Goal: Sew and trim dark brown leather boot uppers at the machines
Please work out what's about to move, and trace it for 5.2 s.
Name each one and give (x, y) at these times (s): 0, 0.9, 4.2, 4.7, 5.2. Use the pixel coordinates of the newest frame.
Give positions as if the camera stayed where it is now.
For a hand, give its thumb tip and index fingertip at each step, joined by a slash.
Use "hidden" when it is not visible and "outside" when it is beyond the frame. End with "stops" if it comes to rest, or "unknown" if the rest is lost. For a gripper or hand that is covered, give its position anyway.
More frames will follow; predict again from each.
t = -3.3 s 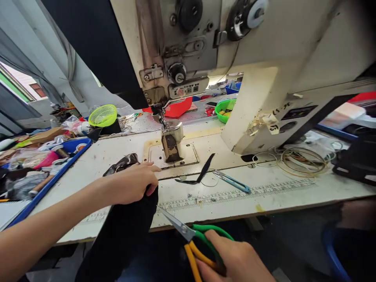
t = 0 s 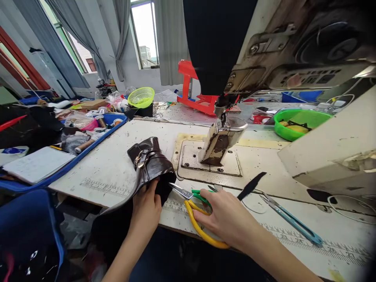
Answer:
scissors with green and yellow handles: (193, 200) (191, 201) (209, 170) (148, 203) outside
dark brown leather boot upper: (144, 179) (145, 178) (149, 161) (153, 176) (156, 190)
left hand: (152, 191)/(157, 178) (153, 193)/(157, 177) (117, 182)/(102, 155) unknown
right hand: (197, 207)/(204, 210) (195, 207)/(204, 209) (194, 180)/(205, 179) (177, 240)/(180, 221) outside

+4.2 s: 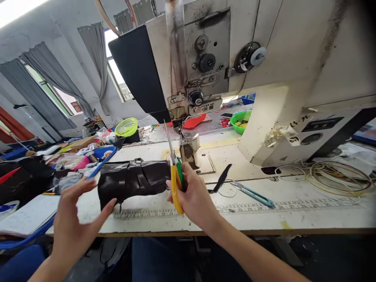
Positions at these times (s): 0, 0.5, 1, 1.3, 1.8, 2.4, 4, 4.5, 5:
scissors with green and yellow handles: (176, 171) (131, 196) (253, 259) (244, 247) (242, 243) (231, 242) (255, 254) (150, 208) (171, 203)
dark brown leather boot upper: (138, 179) (144, 191) (149, 203) (148, 201) (151, 202) (154, 199) (158, 196) (143, 187) (156, 256)
right hand: (167, 181)/(174, 178) (154, 217)/(152, 202) (257, 262)/(267, 260) (248, 250)/(264, 256) (248, 244)/(260, 246) (235, 251)/(252, 252) (263, 255)/(265, 252) (173, 186)/(165, 191) (177, 216)/(182, 209)

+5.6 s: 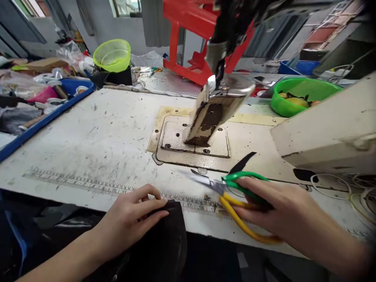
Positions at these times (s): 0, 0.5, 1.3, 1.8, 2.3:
scissors with green and yellow handles: (224, 190) (232, 205) (211, 204) (201, 204) (181, 204)
dark brown leather boot upper: (150, 247) (150, 252) (148, 262) stops
left hand: (161, 211)/(170, 205) (159, 206)/(162, 212) (160, 202)/(160, 208) (156, 195)/(155, 200) (146, 180)/(145, 185)
right hand: (232, 202)/(231, 197) (243, 204)/(244, 205) (216, 210)/(229, 207) (208, 210)/(213, 204) (184, 207)/(196, 200)

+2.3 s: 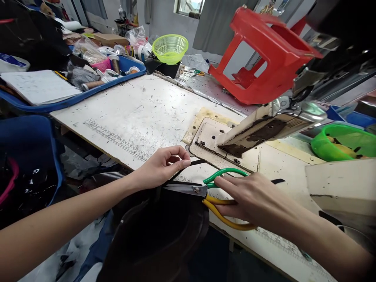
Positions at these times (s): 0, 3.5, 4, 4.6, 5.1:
scissors with green and yellow handles: (206, 193) hidden hidden (210, 230) (203, 226)
dark brown leather boot upper: hidden outside (173, 151) (169, 174) (166, 169)
left hand: (193, 160)/(188, 165) outside (202, 160)/(232, 162) (194, 169)/(199, 180) (191, 172)/(192, 180)

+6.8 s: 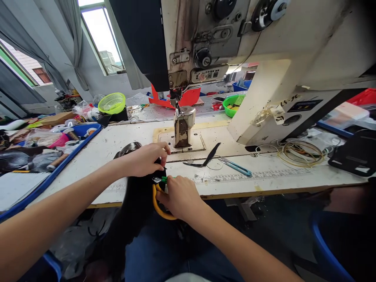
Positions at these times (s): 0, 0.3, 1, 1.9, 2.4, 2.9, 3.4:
scissors with green and yellow handles: (159, 185) (140, 196) (165, 179) (162, 188) (178, 202) (171, 207) (160, 208)
dark brown leather boot upper: (134, 192) (119, 181) (125, 174) (124, 172) (132, 174) (131, 176) (130, 172)
left hand: (162, 166)/(161, 169) (135, 181)/(140, 186) (138, 184)/(136, 175) (138, 187)/(139, 174) (144, 184)/(148, 176) (142, 183)/(145, 177) (143, 180)/(143, 177)
right hand: (160, 191)/(169, 191) (142, 184)/(148, 182) (171, 183)/(177, 185) (168, 192)/(174, 197) (172, 205)/(184, 220) (173, 205)/(172, 231) (160, 204)/(154, 227)

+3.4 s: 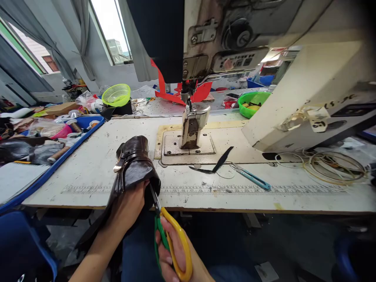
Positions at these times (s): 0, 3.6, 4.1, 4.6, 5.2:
scissors with green and yellow handles: (162, 217) (228, 201) (226, 203) (218, 203) (208, 199)
dark brown leather boot upper: (130, 172) hidden hidden (150, 178) (155, 168)
right hand: (162, 214)/(153, 238) (237, 199)/(249, 202) (232, 202)/(247, 206) (229, 212)/(236, 206) (215, 207)/(224, 200)

